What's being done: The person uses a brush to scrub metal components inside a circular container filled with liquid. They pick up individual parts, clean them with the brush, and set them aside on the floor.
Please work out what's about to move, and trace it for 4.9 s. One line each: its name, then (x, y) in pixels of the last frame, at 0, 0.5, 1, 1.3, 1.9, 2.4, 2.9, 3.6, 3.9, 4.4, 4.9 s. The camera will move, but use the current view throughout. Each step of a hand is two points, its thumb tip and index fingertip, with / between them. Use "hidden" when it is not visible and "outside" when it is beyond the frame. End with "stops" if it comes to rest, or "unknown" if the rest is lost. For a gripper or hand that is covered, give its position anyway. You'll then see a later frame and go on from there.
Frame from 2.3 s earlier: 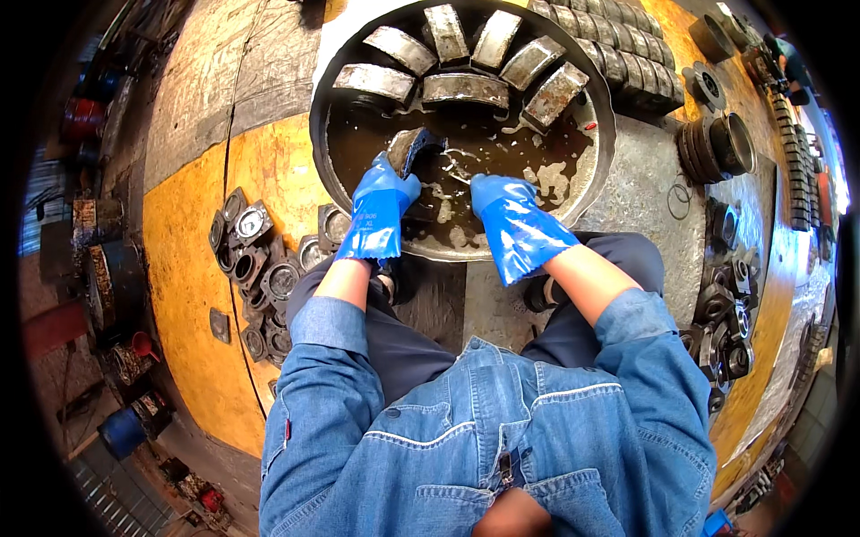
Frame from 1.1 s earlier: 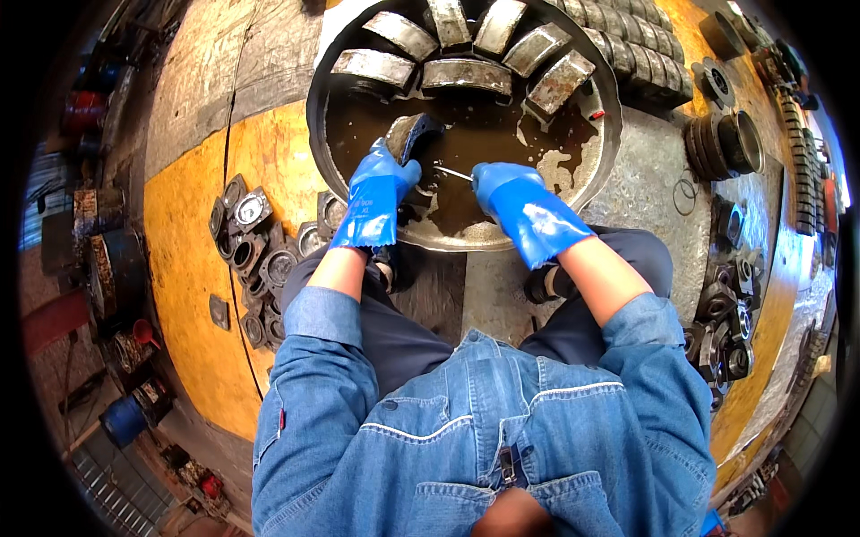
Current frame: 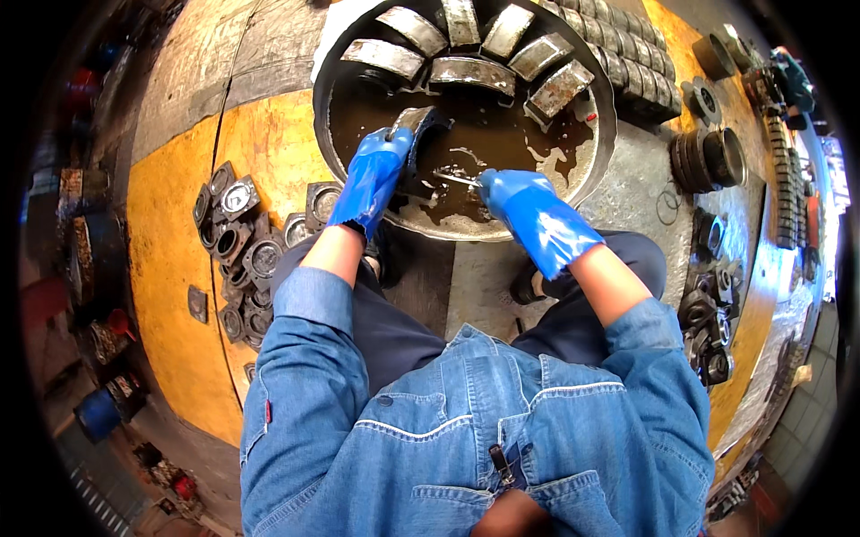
brush with red-tipped handle: (590, 118) (590, 118) (590, 118) (593, 125) (478, 134) (474, 121) (498, 125) (443, 162) (460, 173) (454, 191) (489, 136)
thin metal pick: (460, 179) (527, 226) (531, 233) stops
left hand: (405, 130)/(407, 140) (408, 128)/(412, 138) (402, 129)/(410, 143) (407, 125)/(418, 137) (380, 134)/(380, 123) (374, 142)/(375, 122) (374, 144)/(380, 120) (383, 131)/(381, 129) (382, 134)/(383, 120) (382, 136)/(382, 121) (386, 117)/(394, 132)
right hand: (496, 197)/(495, 193) (545, 233)/(544, 218) (578, 115)/(566, 121) (576, 125)/(569, 139) (477, 127)/(466, 121) (467, 125)/(461, 123) (498, 117)/(488, 124) (443, 151)/(431, 152) (453, 158)/(448, 170) (443, 182)/(435, 193) (476, 123)/(468, 128)

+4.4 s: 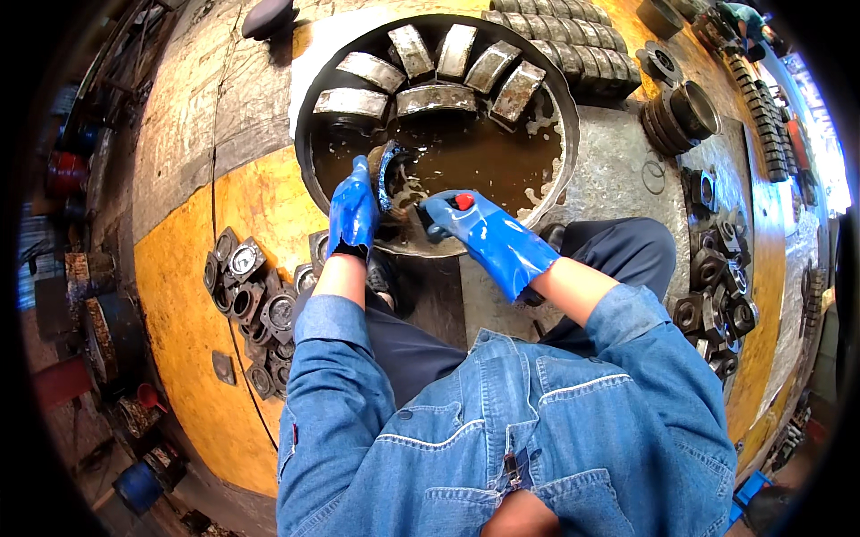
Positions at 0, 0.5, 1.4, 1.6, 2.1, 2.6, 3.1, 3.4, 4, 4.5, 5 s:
dark metal bearing housing: (388, 176) (390, 182) (373, 186) (369, 191) (373, 185) (388, 181) (391, 182) (384, 185) (384, 192) stops
brush with red-tipped handle: (435, 211) (457, 154) (412, 168) (415, 165) (401, 179) (406, 165) (426, 163) (422, 163) (423, 164) (407, 180) (400, 185)
left hand: (365, 177)/(363, 163) (364, 159)/(375, 171) (341, 194)/(340, 172) (334, 203)/(336, 176) (340, 198)/(345, 171) (378, 181)/(379, 162) (372, 184)/(373, 166) (356, 194)/(362, 159) (356, 167)/(369, 175) (363, 167)/(375, 171) (364, 165)/(376, 173)
right hand: (429, 207)/(425, 218) (447, 145)/(442, 151) (433, 168)/(417, 171) (420, 161)/(406, 162) (418, 185)/(413, 185) (401, 202)/(405, 196) (407, 179)/(401, 178) (429, 162)/(423, 157) (406, 180)/(399, 186) (413, 215)/(417, 207) (402, 200)/(400, 198)

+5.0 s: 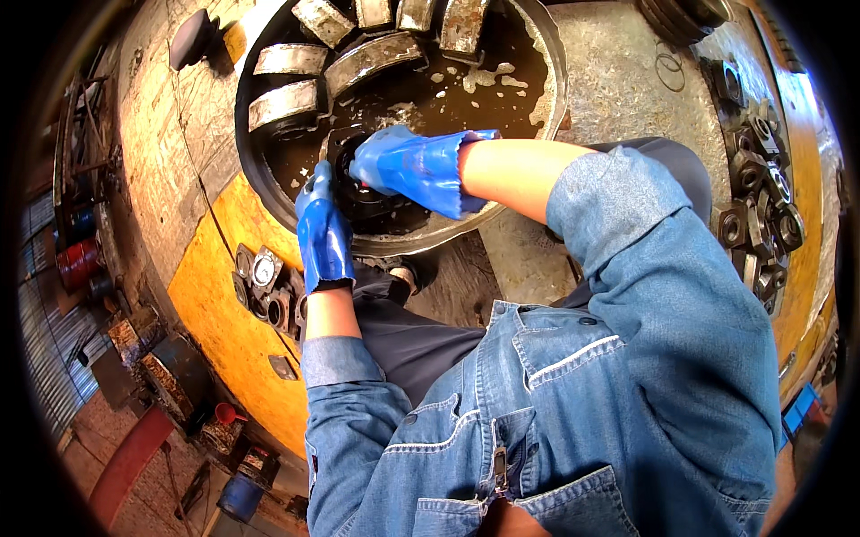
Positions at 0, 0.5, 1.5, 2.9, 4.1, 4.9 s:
dark metal bearing housing: (356, 177) (356, 175) (354, 168) (360, 168) (356, 161) (363, 155)
brush with red-tipped handle: (360, 177) (373, 155) (373, 185) (389, 138) (366, 163) (394, 140)
right hand: (378, 179)/(378, 175) (377, 156)/(379, 147) (385, 185)/(385, 175) (376, 156)/(388, 135) (380, 181)/(388, 176) (384, 136)/(378, 136)

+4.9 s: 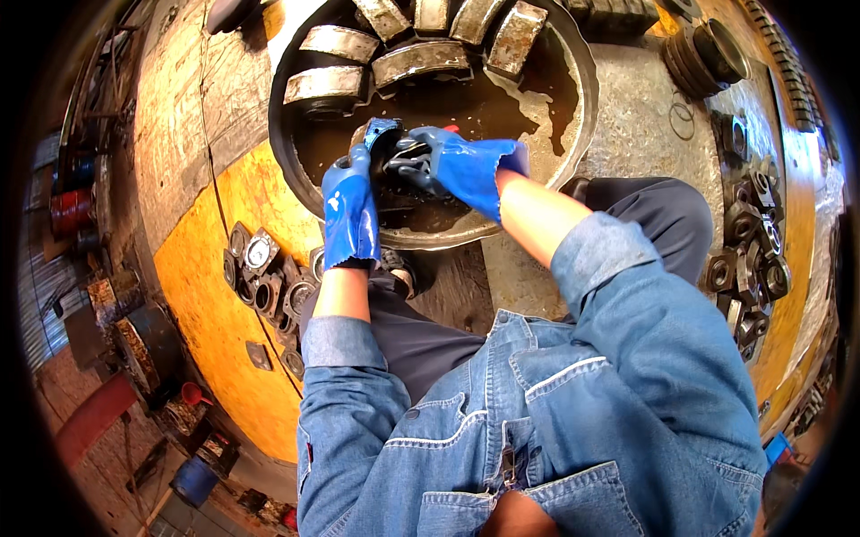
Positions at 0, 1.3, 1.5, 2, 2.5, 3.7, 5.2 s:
brush with red-tipped handle: (414, 148) (415, 188) (400, 186) (415, 148) (405, 147) (413, 180) (410, 162)
left hand: (358, 148)/(369, 164) (356, 153)/(366, 166) (358, 152)/(366, 164) (360, 149)/(364, 164) (357, 151)/(365, 165) (367, 148)/(374, 161) (378, 147)/(381, 151)
right hand: (406, 142)/(398, 142) (395, 188)/(391, 173) (393, 177)/(398, 172) (408, 132)/(399, 142) (392, 168)/(393, 167) (415, 189)/(401, 180) (421, 172)/(415, 159)

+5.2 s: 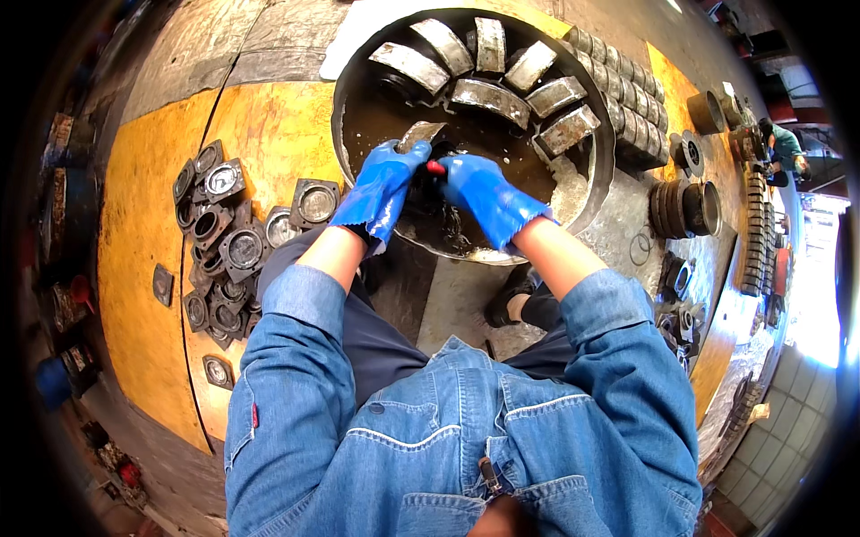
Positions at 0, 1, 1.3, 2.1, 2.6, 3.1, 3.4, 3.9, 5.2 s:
brush with red-tipped handle: (438, 175) (453, 171) (458, 179) (473, 163) (459, 180) (470, 170) (466, 164) (470, 169) (494, 201)
left hand: (424, 146)/(416, 151) (443, 156)/(418, 154) (443, 156)/(417, 157) (442, 156)/(419, 158) (443, 155)/(419, 157) (442, 155)/(420, 157) (444, 155)/(425, 158) (445, 155)/(416, 158) (445, 173)/(406, 154)
right hand: (443, 187)/(441, 175) (452, 184)/(459, 182) (458, 184)/(452, 167) (451, 184)/(454, 183) (462, 184)/(454, 164) (458, 182)/(463, 177) (451, 186)/(459, 184) (458, 167)/(457, 151) (479, 207)/(470, 210)

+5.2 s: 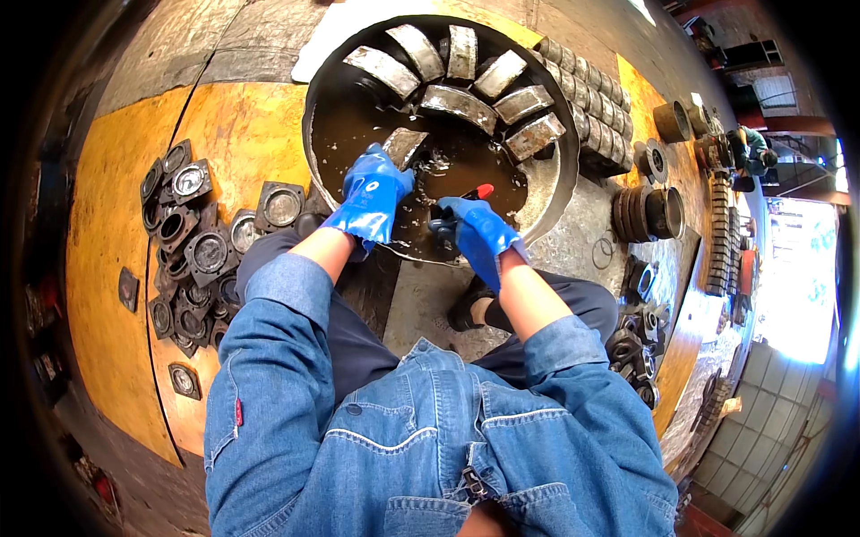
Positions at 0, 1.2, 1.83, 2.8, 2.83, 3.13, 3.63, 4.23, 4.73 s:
dark metal bearing housing: (404, 158) (425, 174) (428, 174) (429, 172) (429, 173) (403, 180) (411, 184) (430, 196) (427, 200)
brush with red-tipped handle: (460, 204) (503, 168) (488, 181) (483, 137) (484, 135) (449, 126) (460, 152) (490, 157) (469, 159)
left hand: (411, 176)/(373, 156) (407, 132)/(404, 129) (399, 100)/(416, 113) (425, 111)/(442, 125) (430, 115)/(442, 130) (436, 181)/(447, 193) (418, 212)/(427, 183) (434, 197)/(444, 198) (439, 198)/(437, 200)
right hand: (445, 209)/(435, 213) (484, 160)/(478, 155) (472, 178)/(477, 190) (484, 125)/(475, 128) (486, 125)/(478, 130) (444, 128)/(444, 123) (449, 149)/(446, 155) (500, 151)/(485, 149) (464, 157)/(451, 159)

